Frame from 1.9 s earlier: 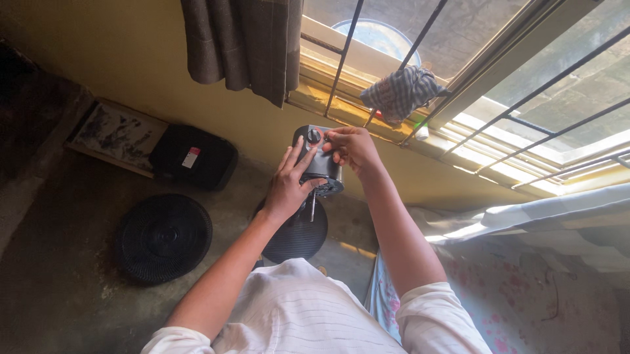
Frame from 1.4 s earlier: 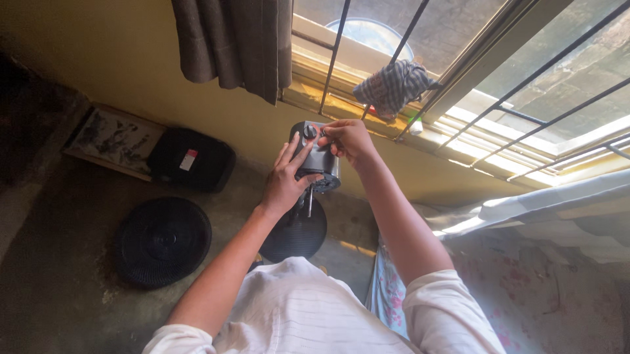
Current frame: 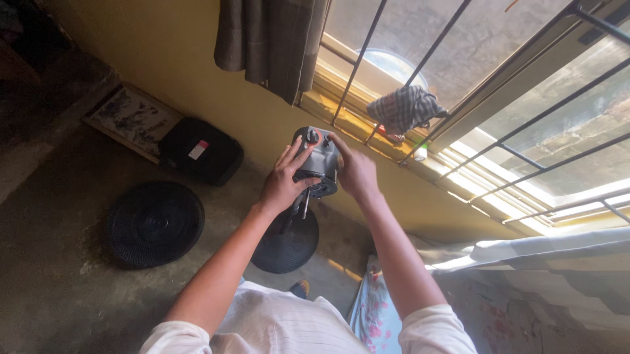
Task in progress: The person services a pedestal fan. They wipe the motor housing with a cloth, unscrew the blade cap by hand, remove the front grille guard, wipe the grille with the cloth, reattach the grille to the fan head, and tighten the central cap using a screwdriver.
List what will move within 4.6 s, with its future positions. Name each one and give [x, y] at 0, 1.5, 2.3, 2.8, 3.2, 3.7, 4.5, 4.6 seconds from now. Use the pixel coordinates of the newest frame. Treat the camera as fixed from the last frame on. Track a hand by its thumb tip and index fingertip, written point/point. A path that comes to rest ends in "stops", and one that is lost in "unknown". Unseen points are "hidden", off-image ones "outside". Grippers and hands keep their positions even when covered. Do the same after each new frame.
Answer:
black fan grille with open centre hole: [156, 224] [156, 224] [161, 221] [151, 266] [151, 282] [151, 282] [125, 269] [142, 247]
black three-blade fan propeller: hidden hidden hidden [164, 224] [165, 232] [174, 236] [164, 228] [164, 228]
left hand: [320, 183]/[312, 145] [198, 301]/[178, 290] [222, 301]/[204, 300] [222, 301]/[203, 301] [235, 306]/[216, 307] [234, 309]/[217, 312] [183, 299]/[175, 297] [169, 292]/[164, 288]
right hand: [343, 156]/[331, 132] [182, 239]/[184, 243] [197, 229]/[198, 231] [202, 249]/[201, 248] [175, 233]/[177, 229] [178, 246]/[179, 234] [187, 241]/[187, 231] [199, 230]/[196, 221]

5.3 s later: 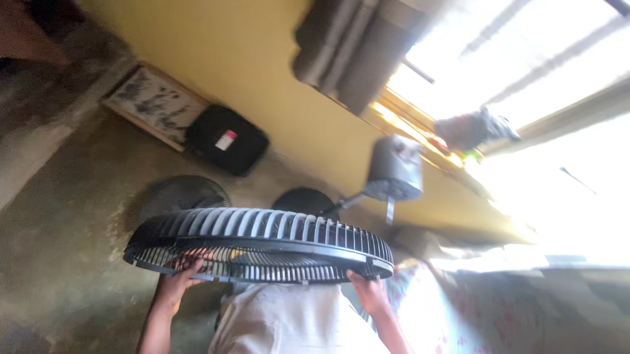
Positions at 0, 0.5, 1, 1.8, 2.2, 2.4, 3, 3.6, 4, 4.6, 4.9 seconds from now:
black fan grille with open centre hole: [261, 246] [347, 242] [373, 211] [351, 226] [259, 232] [241, 254] [254, 177] [280, 231] [311, 250] [289, 307] [298, 268]
blue checked cloth: [474, 130] [474, 130] [474, 130] [474, 130] [474, 130] [474, 130] [474, 130] [474, 141] [318, 229] [309, 210] [342, 162]
left hand: [204, 260]/[204, 250] [286, 236]/[286, 227] [302, 213]/[302, 205] [283, 201]/[284, 196] [164, 244]/[192, 198] [119, 321]/[141, 244] [145, 300]/[117, 241] [272, 263]/[253, 223] [334, 259]/[307, 207] [321, 273]/[306, 253] outside/[277, 319]
right hand: [350, 270]/[355, 254] [418, 272]/[418, 265] [433, 244]/[430, 244] [411, 269]/[416, 257] [360, 276]/[351, 260] [350, 242]/[349, 216] [436, 86]/[464, 57] [499, 127]/[505, 112] [332, 247]/[326, 224] [320, 232]/[312, 215] [346, 148]/[336, 146]

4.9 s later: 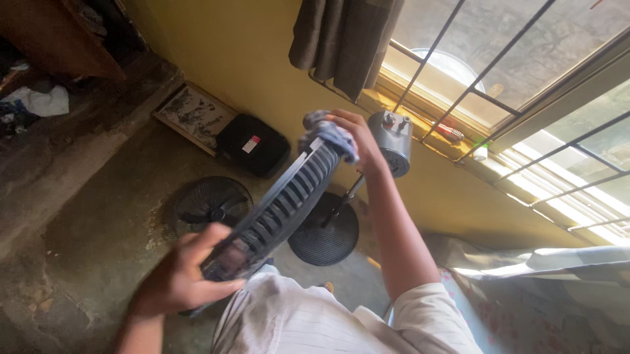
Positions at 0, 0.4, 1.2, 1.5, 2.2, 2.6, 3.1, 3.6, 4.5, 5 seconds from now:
black fan grille with open centre hole: [271, 214] [214, 204] [239, 144] [253, 121] [204, 107] [220, 147] [228, 158] [245, 168] [223, 143] [213, 154]
blue checked cloth: [330, 136] [264, 176] [280, 151] [288, 126] [253, 109] [322, 93] hidden hidden [234, 157] [331, 132]
left hand: [241, 283]/[241, 247] [227, 229]/[193, 204] [214, 181]/[199, 189] [190, 168]/[192, 197] [155, 168]/[170, 192] [103, 210]/[120, 222] [154, 181]/[162, 202] [172, 182]/[176, 202] [166, 168]/[181, 192] [90, 193]/[102, 210]
right hand: [331, 120]/[324, 120] [273, 141]/[281, 152] [270, 184]/[270, 165] [293, 135]/[309, 113] [249, 153]/[257, 124] [330, 92]/[338, 70] [421, 345]/[390, 298] [444, 334]/[408, 328] [216, 189]/[252, 134] [321, 124]/[320, 111]

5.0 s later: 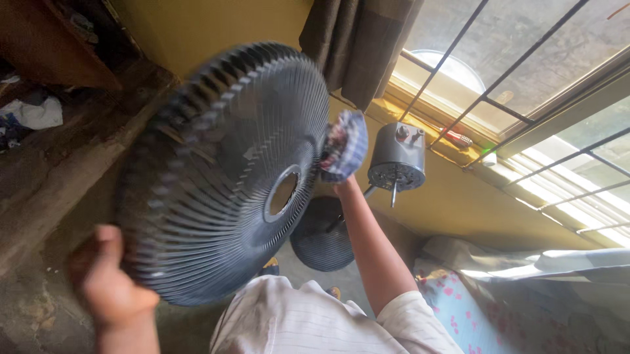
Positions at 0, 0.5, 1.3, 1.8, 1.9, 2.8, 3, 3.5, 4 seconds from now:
black fan grille with open centre hole: [228, 177] [231, 160] [250, 168] [267, 174] [271, 156] [243, 215] [257, 194] [275, 163] [255, 172]
blue checked cloth: [345, 147] [385, 172] [273, 194] [334, 161] [275, 175] [395, 130] [406, 118] [270, 120] [266, 85]
left hand: [105, 228]/[119, 245] [95, 211]/[97, 188] [271, 214]/[247, 205] [235, 213]/[224, 206] [228, 198]/[222, 192] [88, 213]/[113, 201] [136, 224]/[145, 195] [203, 232]/[175, 174] [209, 263]/[174, 200]
right hand: [331, 137]/[329, 122] [359, 162]/[355, 151] [278, 194]/[280, 169] [343, 163]/[324, 151] [286, 199]/[287, 177] [389, 124]/[392, 103] [410, 102]/[409, 81] [253, 138]/[256, 116] [262, 90]/[275, 63]

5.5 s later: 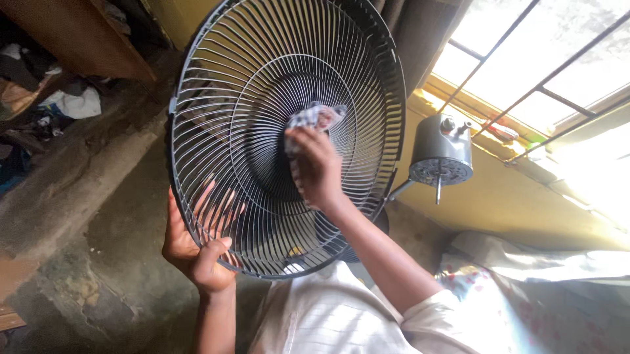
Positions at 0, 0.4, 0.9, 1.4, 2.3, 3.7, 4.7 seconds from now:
black fan grille with open centre hole: [287, 136] [282, 142] [297, 153] [322, 152] [293, 189] [231, 139] [307, 151]
blue checked cloth: [311, 128] [305, 125] [304, 210] [286, 142] [299, 101] [306, 229] [279, 102]
left hand: [221, 244]/[176, 185] [224, 251]/[182, 189] [234, 239]/[201, 188] [262, 233]/[235, 188] [240, 242]/[221, 199] [192, 220]/[150, 201] [239, 249]/[212, 202]
right hand: [303, 156]/[296, 133] [291, 150]/[286, 133] [308, 186]/[302, 181] [282, 147]/[284, 115] [303, 103]/[301, 80] [315, 215]/[310, 222] [285, 115]/[282, 105]

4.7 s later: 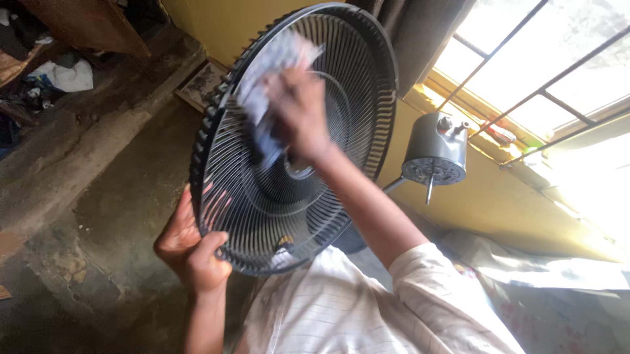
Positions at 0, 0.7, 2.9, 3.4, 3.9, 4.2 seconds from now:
black fan grille with open centre hole: [295, 143] [281, 162] [273, 182] [268, 186] [349, 194] [412, 195]
blue checked cloth: [271, 88] [255, 239] hidden outside hidden hidden
left hand: [219, 239]/[192, 190] [222, 199]/[195, 178] [232, 209]/[208, 189] [162, 203]/[158, 156] [254, 162]/[265, 123] [347, 157]/[363, 123]
right hand: [276, 103]/[273, 92] [247, 225]/[223, 212] unknown

